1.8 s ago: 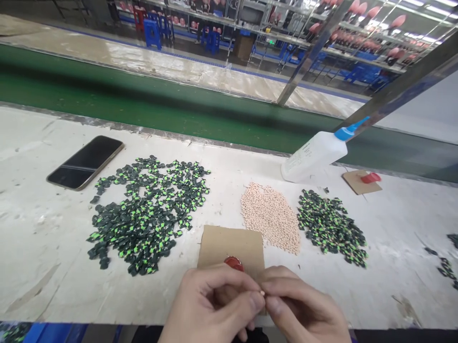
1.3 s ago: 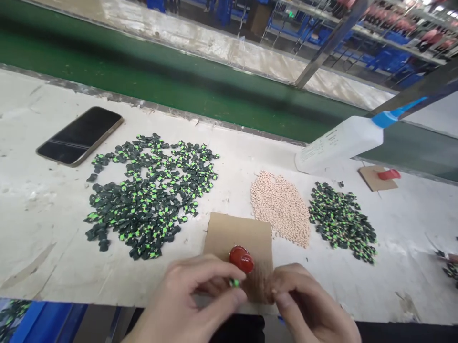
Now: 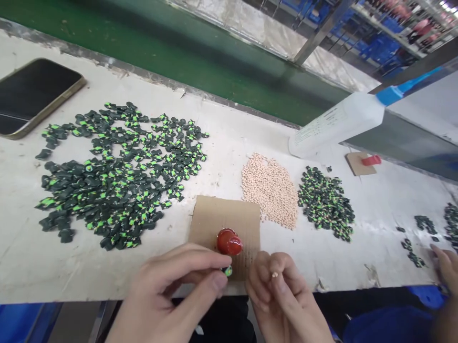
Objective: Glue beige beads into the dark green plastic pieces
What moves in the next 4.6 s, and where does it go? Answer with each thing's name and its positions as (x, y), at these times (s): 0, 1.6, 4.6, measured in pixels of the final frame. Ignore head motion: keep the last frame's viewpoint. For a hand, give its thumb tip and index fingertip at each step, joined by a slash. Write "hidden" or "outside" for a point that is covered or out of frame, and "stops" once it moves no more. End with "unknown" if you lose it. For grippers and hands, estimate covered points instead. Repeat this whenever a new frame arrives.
dark green plastic piece: (228, 272) (263, 250) hidden
left hand: (198, 270)/(212, 265) (193, 239)/(201, 226) (200, 276)/(204, 272)
right hand: (255, 270)/(252, 276) (261, 235)/(258, 234) (242, 262)/(237, 276)

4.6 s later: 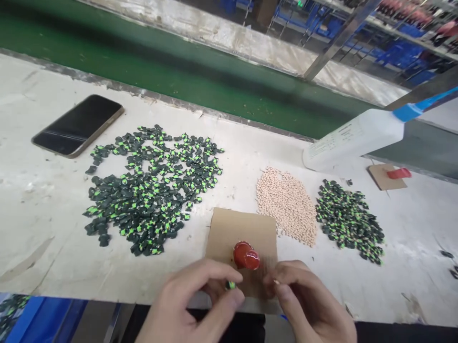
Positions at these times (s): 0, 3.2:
dark green plastic piece: (230, 285) (306, 247)
left hand: (218, 288)/(223, 285) (182, 248)/(190, 237)
right hand: (261, 278)/(257, 292) (295, 241)/(293, 239)

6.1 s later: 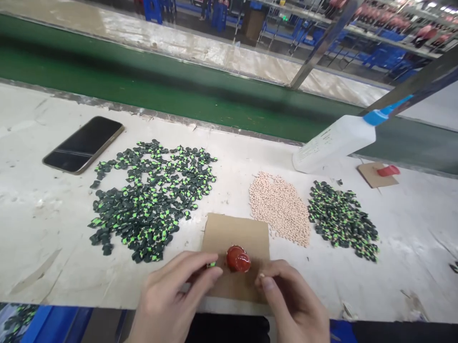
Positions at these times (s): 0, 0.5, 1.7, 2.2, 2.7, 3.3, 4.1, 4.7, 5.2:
dark green plastic piece: (212, 264) hidden (269, 308) (265, 312) (299, 235) hidden hidden hidden hidden
beige bead: (262, 276) (251, 273) (281, 308) hidden hidden hidden hidden hidden hidden
beige bead: hidden hidden hidden hidden hidden hidden hidden (281, 281) (266, 287)
left hand: (198, 267)/(205, 267) (192, 273)/(203, 267) (259, 308)/(247, 299) unknown
right hand: (247, 271)/(243, 282) (241, 273)/(234, 278) (261, 304)/(262, 310) (250, 310)/(249, 322) (287, 240)/(282, 239) (266, 208)/(256, 207) (289, 244)/(288, 250) (256, 274)/(258, 277) (245, 283)/(242, 290)

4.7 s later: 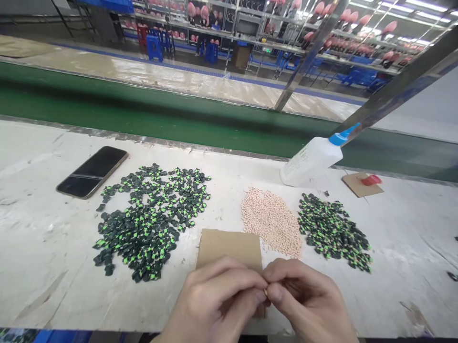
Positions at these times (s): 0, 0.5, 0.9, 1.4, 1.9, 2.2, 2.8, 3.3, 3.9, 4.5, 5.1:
dark green plastic piece: hidden hidden (216, 281) (214, 281) (212, 281) (210, 281) (229, 299) (251, 320) hidden hidden hidden
beige bead: (266, 292) (254, 298) (250, 292) (246, 286) (244, 285) (264, 298) (263, 316) hidden hidden hidden hidden
left hand: (236, 285)/(256, 298) (227, 296)/(237, 320) (202, 285)/(217, 287) (190, 278)/(209, 274) (188, 279)/(207, 277) (190, 288)/(198, 273) unknown
right hand: (243, 286)/(245, 289) (236, 297)/(231, 302) unknown

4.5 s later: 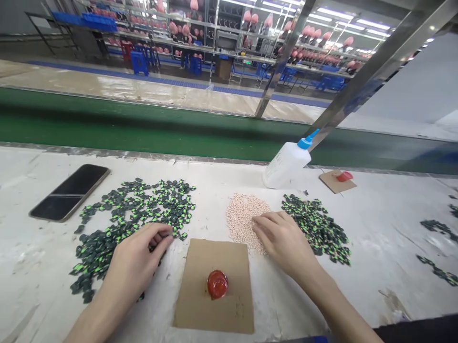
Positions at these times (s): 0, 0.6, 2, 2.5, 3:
left hand: (151, 234)/(153, 235) (167, 251)/(158, 250) unknown

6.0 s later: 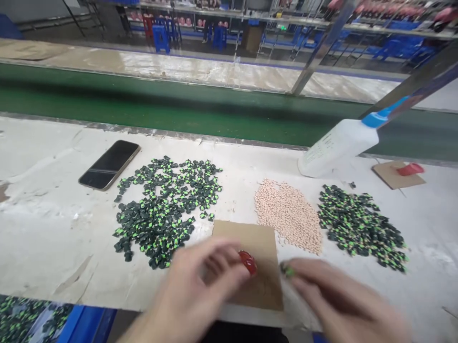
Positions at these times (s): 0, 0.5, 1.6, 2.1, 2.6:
left hand: (216, 254)/(217, 247) (180, 213)/(185, 209) (257, 281)/(284, 294) (282, 328)/(258, 327) (215, 285)/(222, 280)
right hand: (285, 255)/(282, 251) (304, 221)/(297, 215) (272, 278)/(274, 281) unknown

